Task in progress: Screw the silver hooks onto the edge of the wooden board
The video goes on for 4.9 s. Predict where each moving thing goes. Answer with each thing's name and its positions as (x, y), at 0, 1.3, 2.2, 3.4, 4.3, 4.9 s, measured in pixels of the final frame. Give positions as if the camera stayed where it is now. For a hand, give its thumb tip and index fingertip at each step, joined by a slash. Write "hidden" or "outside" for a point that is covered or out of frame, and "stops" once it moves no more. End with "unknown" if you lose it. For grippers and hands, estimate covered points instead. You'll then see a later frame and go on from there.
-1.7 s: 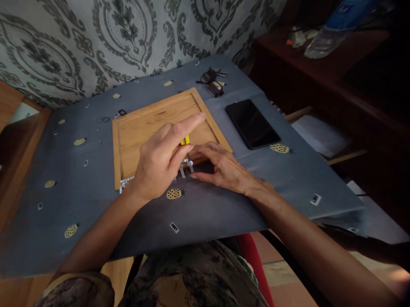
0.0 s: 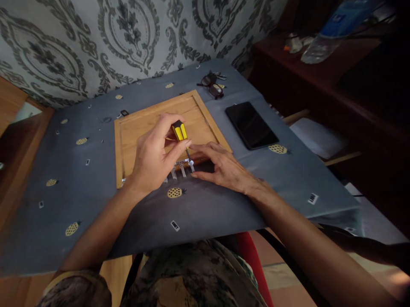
yellow and black screwdriver: (183, 137) (188, 140) (192, 142) (187, 139) stops
left hand: (186, 140)/(186, 124) (188, 144)/(193, 128) (199, 147)/(208, 122) (188, 142)/(206, 117) (182, 141)/(196, 117) (185, 142)/(200, 117)

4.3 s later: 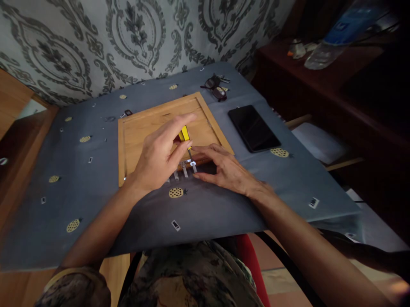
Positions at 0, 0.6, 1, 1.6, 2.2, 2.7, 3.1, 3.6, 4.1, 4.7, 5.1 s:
yellow and black screwdriver: (186, 138) (189, 139) (191, 139) (188, 137) (192, 138) (179, 130) (188, 139) (189, 141) (190, 141) (141, 118) (147, 138)
left hand: (186, 141)/(201, 119) (189, 142)/(205, 118) (191, 141)/(212, 117) (192, 138)/(200, 120) (193, 140)/(214, 123) (188, 132)/(198, 108) (190, 140)/(210, 125) (190, 142)/(211, 127) (191, 142)/(212, 131) (157, 118)/(151, 103) (154, 136)/(148, 134)

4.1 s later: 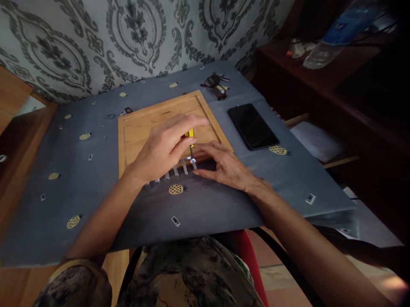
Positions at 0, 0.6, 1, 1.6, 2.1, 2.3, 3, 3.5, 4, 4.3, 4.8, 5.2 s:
yellow and black screwdriver: (191, 136) (144, 112) (148, 134) (151, 144) (152, 141) stops
left hand: (192, 138)/(212, 127) (158, 114)/(152, 99) (154, 133)/(149, 131) (151, 144)/(148, 141) (110, 137)/(104, 134) (110, 137)/(105, 135) (174, 145)/(172, 148) (194, 156)/(188, 160) (194, 155)/(192, 156) (193, 155)/(192, 156) (196, 157)/(193, 160) (195, 157)/(194, 156)

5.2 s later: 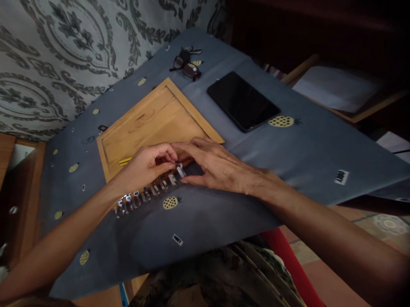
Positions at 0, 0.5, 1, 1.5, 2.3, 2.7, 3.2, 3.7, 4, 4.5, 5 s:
yellow and black screwdriver: (127, 160) (127, 160) (127, 160) (127, 160) (127, 160) (127, 160) (127, 160) (127, 160) (127, 160) (135, 159) (129, 168)
left hand: (176, 165)/(176, 163) (176, 166)/(177, 168) (176, 166)/(177, 168) (178, 165)/(178, 168) (180, 165)/(172, 164) (181, 165)/(171, 164) (179, 167)/(170, 166) (177, 162)/(169, 166) (139, 153)/(137, 162) (130, 163)/(131, 157) (125, 169)/(120, 166)
right hand: (183, 178)/(166, 152) (183, 179)/(166, 143) (184, 178)/(165, 144) stops

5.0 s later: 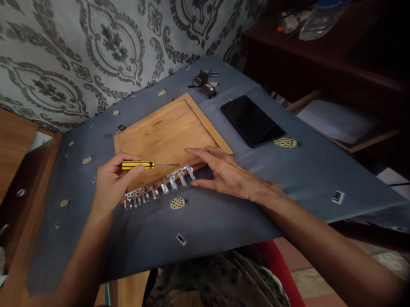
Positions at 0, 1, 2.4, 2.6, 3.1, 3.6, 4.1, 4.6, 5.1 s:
yellow and black screwdriver: (147, 165) (124, 173) (142, 166) (149, 159) (172, 149) (180, 150) (186, 151) (191, 153) (196, 153)
left hand: (143, 165)/(139, 162) (146, 174)/(143, 171) (155, 170)/(152, 162) (162, 162)/(155, 149) (179, 150)/(175, 133) (183, 153)/(175, 130) (182, 154)/(172, 130) (183, 156)/(179, 126) (188, 157)/(182, 127)

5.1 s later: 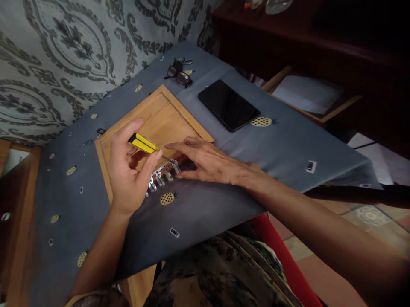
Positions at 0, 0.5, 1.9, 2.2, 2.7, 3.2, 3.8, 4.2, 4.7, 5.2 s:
yellow and black screwdriver: (152, 148) (152, 150) (153, 153) (151, 151) (142, 149) (148, 151) (151, 152) (149, 152) (134, 153) (144, 152)
left hand: (163, 152)/(147, 123) (163, 153)/(146, 123) (167, 158)/(153, 130) (162, 157)/(149, 127) (152, 151)/(131, 120) (156, 155)/(139, 125) (157, 158)/(153, 130) (157, 157)/(154, 132) (141, 155)/(128, 124) (149, 156)/(142, 128)

